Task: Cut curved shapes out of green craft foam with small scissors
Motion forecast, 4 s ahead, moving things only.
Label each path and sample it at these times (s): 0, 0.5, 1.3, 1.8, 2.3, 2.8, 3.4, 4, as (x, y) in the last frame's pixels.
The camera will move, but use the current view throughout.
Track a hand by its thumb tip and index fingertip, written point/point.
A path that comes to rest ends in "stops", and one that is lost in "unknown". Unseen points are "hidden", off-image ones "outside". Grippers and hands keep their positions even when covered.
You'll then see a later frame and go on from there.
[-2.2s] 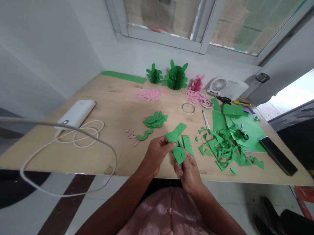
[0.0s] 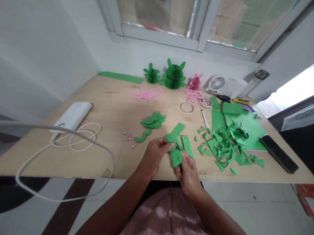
left hand: (176, 144)/(177, 144) (177, 145)/(178, 146) (176, 142)/(176, 147) (175, 142)/(174, 147) (174, 142)/(172, 147) stops

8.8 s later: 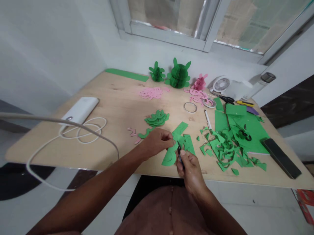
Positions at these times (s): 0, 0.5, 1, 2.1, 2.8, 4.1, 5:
green foam piece with curved outline: (172, 151) (172, 152) (172, 152) (176, 157) (174, 156) (175, 157) (178, 159)
small black and blue scissors: (179, 151) (179, 152) (179, 152) (189, 149) (183, 151) (181, 157) (185, 163)
left hand: (174, 143)/(170, 148) (175, 144)/(171, 148) (174, 144)/(171, 148) (177, 151)/(174, 155) (174, 148)/(170, 150) (174, 149)/(171, 149) (177, 150)/(174, 153)
right hand: (181, 150)/(177, 160) (181, 149)/(177, 159) (180, 149)/(177, 160) (179, 149)/(181, 153) (186, 153)/(178, 158) (183, 154)/(182, 168) (181, 155)/(184, 165)

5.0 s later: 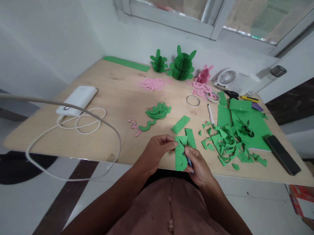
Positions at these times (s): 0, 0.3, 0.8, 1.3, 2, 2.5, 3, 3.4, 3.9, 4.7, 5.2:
small black and blue scissors: (187, 157) (187, 157) (186, 157) (186, 156) (185, 147) (185, 147) (185, 147) (185, 146) (184, 146) (182, 153) (182, 153)

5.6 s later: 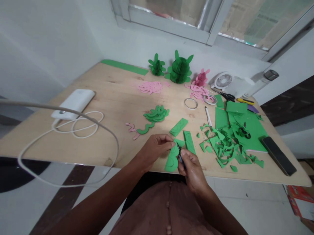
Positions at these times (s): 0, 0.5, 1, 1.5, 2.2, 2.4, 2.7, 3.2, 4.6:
green foam piece with curved outline: (173, 157) (170, 159) (171, 160) (170, 160) (170, 160) (174, 148) (176, 144) (174, 141) (171, 144)
small black and blue scissors: (180, 155) (180, 155) (180, 155) (180, 155) (181, 154) (185, 152) (187, 149) (193, 138) (191, 140)
left hand: (176, 144)/(174, 148) (176, 146)/(175, 149) (178, 146)/(176, 149) (177, 147)/(176, 150) (177, 146)/(175, 149) (174, 137)/(173, 141) (171, 134)/(169, 136) (167, 145)/(165, 144) (172, 149)/(168, 153)
right hand: (182, 150)/(180, 163) (182, 149)/(182, 165) (182, 150)/(182, 165) (182, 150)/(182, 165) (183, 149)/(183, 164) (187, 147)/(182, 156) (178, 153)/(179, 157) (185, 139)/(186, 142) (183, 142)/(184, 146)

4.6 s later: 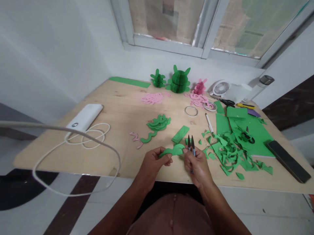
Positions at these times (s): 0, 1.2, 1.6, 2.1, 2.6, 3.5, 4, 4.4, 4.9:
green foam piece with curved outline: (173, 151) (168, 160) (171, 158) (171, 155) (172, 154) stops
small black and blue scissors: (191, 146) (182, 174) (184, 171) (184, 168) (185, 166) stops
left hand: (173, 155)/(170, 160) (179, 163)/(177, 163) (181, 160)/(179, 161) (182, 158)/(180, 159) (182, 157)/(181, 158) (183, 156)/(182, 156) stops
right hand: (184, 148)/(186, 153) (182, 170)/(179, 180) (185, 166)/(181, 177) (186, 164)/(184, 177) (186, 163)/(183, 174) (187, 162)/(185, 174) (186, 161)/(183, 173) stops

